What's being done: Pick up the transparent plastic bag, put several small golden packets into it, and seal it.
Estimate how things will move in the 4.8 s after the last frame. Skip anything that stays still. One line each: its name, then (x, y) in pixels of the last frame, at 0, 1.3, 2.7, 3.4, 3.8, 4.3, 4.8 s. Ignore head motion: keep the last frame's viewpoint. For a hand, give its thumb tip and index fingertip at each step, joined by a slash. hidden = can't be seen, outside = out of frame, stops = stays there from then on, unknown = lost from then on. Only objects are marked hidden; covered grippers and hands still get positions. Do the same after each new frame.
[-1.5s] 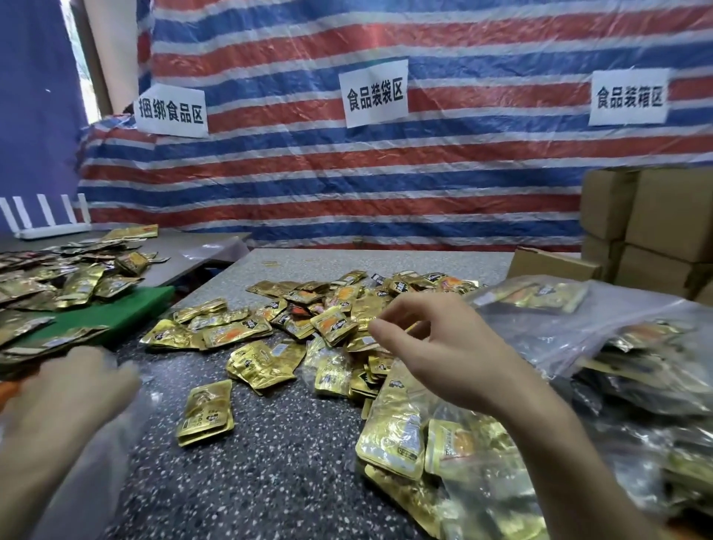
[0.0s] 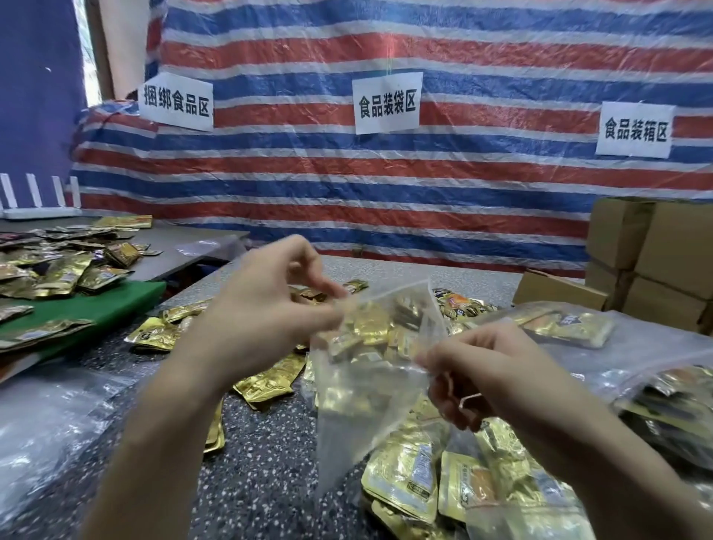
transparent zip bag: (371, 376) (351, 449) (366, 443) (370, 421) (367, 418) (385, 412) (389, 429)
bundle of golden packets: hidden hidden hidden (309, 302) (351, 284) (376, 394) (375, 484)
left hand: (334, 317)/(315, 294) (360, 398)/(357, 371) (395, 392)/(400, 390) (288, 272)/(294, 279) (314, 223)/(329, 237) (428, 331)/(412, 314) (296, 335)/(291, 330)
right hand: (404, 358)/(435, 406) (431, 403)/(408, 411) (434, 394)/(412, 399) (429, 379)/(407, 351) (409, 370)/(398, 351) (416, 357)/(394, 306) (422, 344)/(405, 328)

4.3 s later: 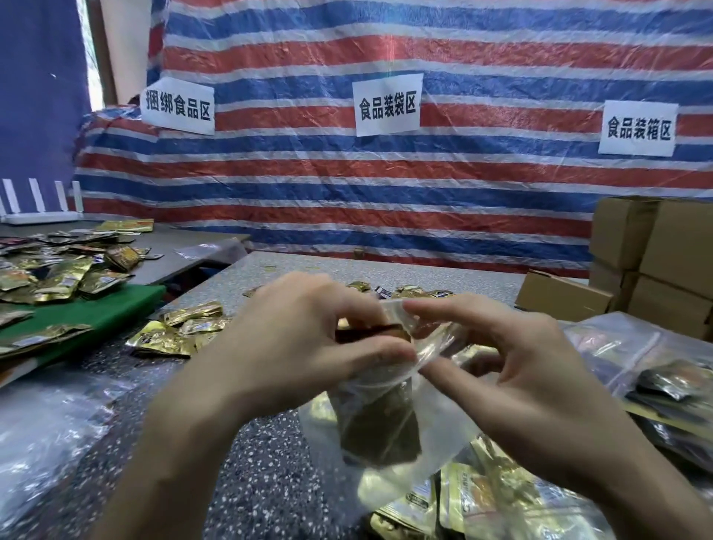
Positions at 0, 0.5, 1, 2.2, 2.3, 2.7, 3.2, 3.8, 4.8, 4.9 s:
transparent zip bag: (384, 418) (390, 435) (390, 432) (405, 435) (400, 436) (393, 446) (393, 438) (374, 453) (419, 434) (411, 430)
bundle of golden packets: (377, 399) (375, 491) (368, 499) (372, 485) (366, 488) (368, 491) (375, 505) (356, 504) (381, 469) (361, 472)
bundle of golden packets: (252, 378) (252, 378) (253, 375) hidden hidden hidden (372, 415) (348, 452) hidden hidden
left hand: (428, 334)/(413, 316) (297, 338)/(291, 333) (264, 377)/(270, 376) (346, 239)/(355, 242) (362, 244)/(376, 249) (377, 255)/(382, 246) (385, 335)/(388, 360) (375, 402)/(370, 415) (323, 369)/(335, 370) (322, 360)/(338, 358)
right hand: (417, 360)/(395, 308) (423, 347)/(405, 330) (433, 362)/(422, 361) (427, 368)/(406, 307) (420, 376)/(395, 316) (412, 363)/(395, 345) (418, 345)/(414, 330) (385, 363)/(381, 351) (445, 342)/(450, 319) (452, 357)/(452, 325)

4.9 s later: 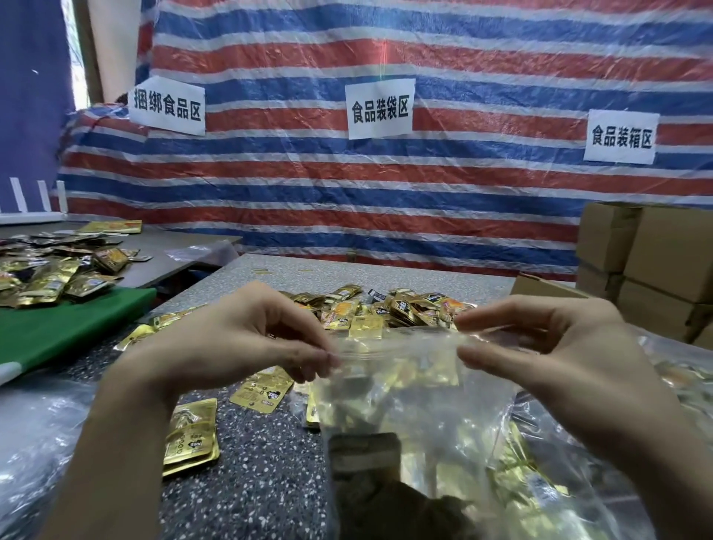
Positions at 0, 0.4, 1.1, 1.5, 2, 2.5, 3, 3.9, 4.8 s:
transparent zip bag: (412, 434) (363, 446) (354, 443) (337, 463) (317, 468) (320, 462) (336, 465) (348, 476) (355, 472)
bundle of golden packets: (363, 477) (301, 476) (296, 474) (306, 487) (290, 496) (293, 493) (295, 497) (301, 503) (298, 488)
bundle of golden packets: (418, 514) (339, 524) (328, 519) outside outside (312, 537) outside outside outside
left hand: (322, 365)/(339, 362) (292, 362)/(306, 346) (286, 361)/(276, 356) (322, 370)/(320, 359) (303, 372)/(303, 364) (311, 364)/(308, 358) (301, 367)/(295, 360) (292, 366)/(288, 359) (307, 358)/(293, 350)
right hand: (453, 361)/(452, 330) (458, 393)/(443, 368) (442, 396)/(445, 402) (340, 414)/(348, 353) (303, 358)/(311, 360) (303, 355)/(309, 354) (342, 371)/(356, 375) (444, 411)/(451, 415) (467, 487)/(490, 453)

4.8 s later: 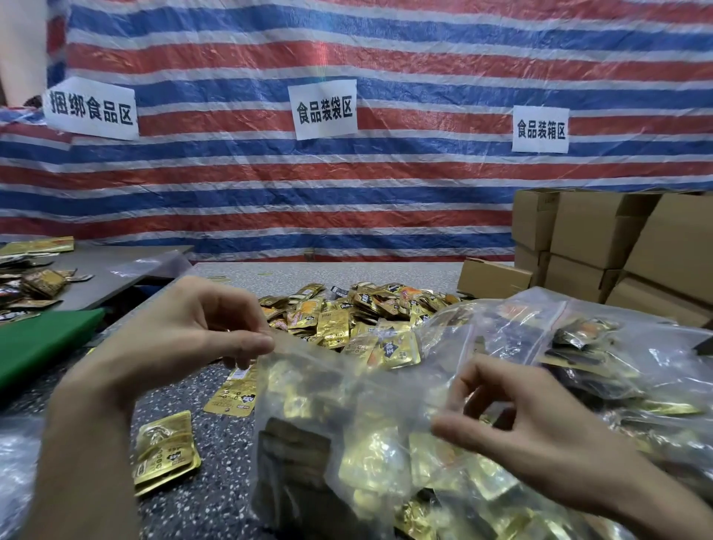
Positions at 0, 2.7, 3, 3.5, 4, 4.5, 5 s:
transparent zip bag: hidden outside outside outside (231, 361) (338, 354) (305, 387)
left hand: (286, 350)/(272, 346) outside outside outside (260, 293)/(242, 231) (337, 302)/(323, 313) (276, 318)/(268, 328)
right hand: (432, 432)/(448, 406) (312, 334)/(312, 344) (318, 329)/(320, 341) (323, 326)/(325, 341) (300, 325)/(293, 340) (328, 331)/(344, 348) (367, 321)/(369, 323)

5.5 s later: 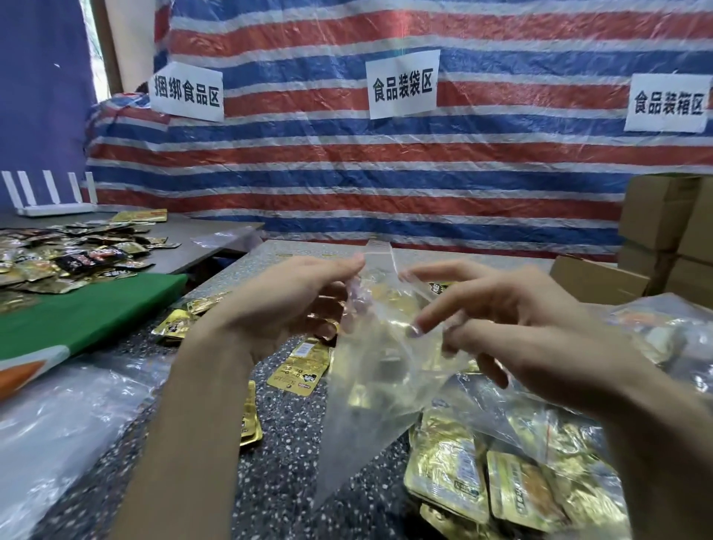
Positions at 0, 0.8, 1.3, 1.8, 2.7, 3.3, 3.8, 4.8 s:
transparent zip bag: (379, 362) (344, 396) (369, 421) (375, 398) (388, 388) (398, 388) (396, 392) (400, 380)
golden packets with orange print: hidden hidden hidden hidden hidden hidden (329, 229) (376, 464)
left hand: (376, 264)/(365, 297) (380, 345)/(391, 315) (411, 348)/(407, 352) (373, 300)/(382, 305) unknown
right hand: (438, 339)/(414, 352) (434, 345)/(426, 343) (434, 317)/(423, 321) (454, 364)/(452, 378) (466, 341)/(456, 348) (461, 345)/(450, 354) (463, 344)/(456, 350) (463, 320)/(449, 330)

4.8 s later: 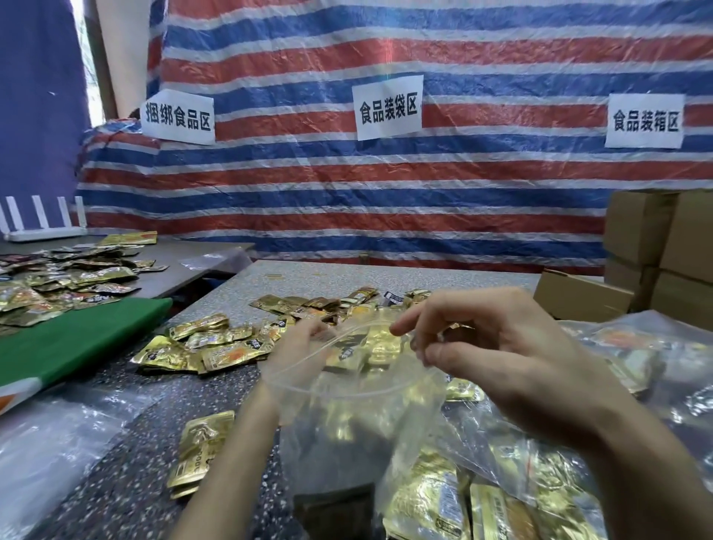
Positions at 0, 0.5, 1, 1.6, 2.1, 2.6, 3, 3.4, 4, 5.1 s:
transparent zip bag: (354, 423) (354, 426) (355, 421) (351, 418) (357, 421) (361, 415) (357, 412) (325, 417) (341, 428) (320, 440)
golden packets with orange print: (334, 514) (336, 519) (336, 516) (336, 513) (335, 499) (335, 496) (335, 495) (271, 481) (301, 498) hidden
golden packets with orange print: hidden hidden hidden (258, 242) (333, 279) (351, 462) (343, 461) (297, 449) (340, 476) hidden
right hand: (427, 352)/(414, 362) (424, 359)/(412, 366) (428, 358)/(418, 368) (427, 357)/(412, 367) (426, 346)/(414, 351) (423, 344)/(411, 354) (412, 345)/(400, 327) (425, 360)/(415, 339) (438, 359)/(407, 330) (316, 391)/(313, 354)

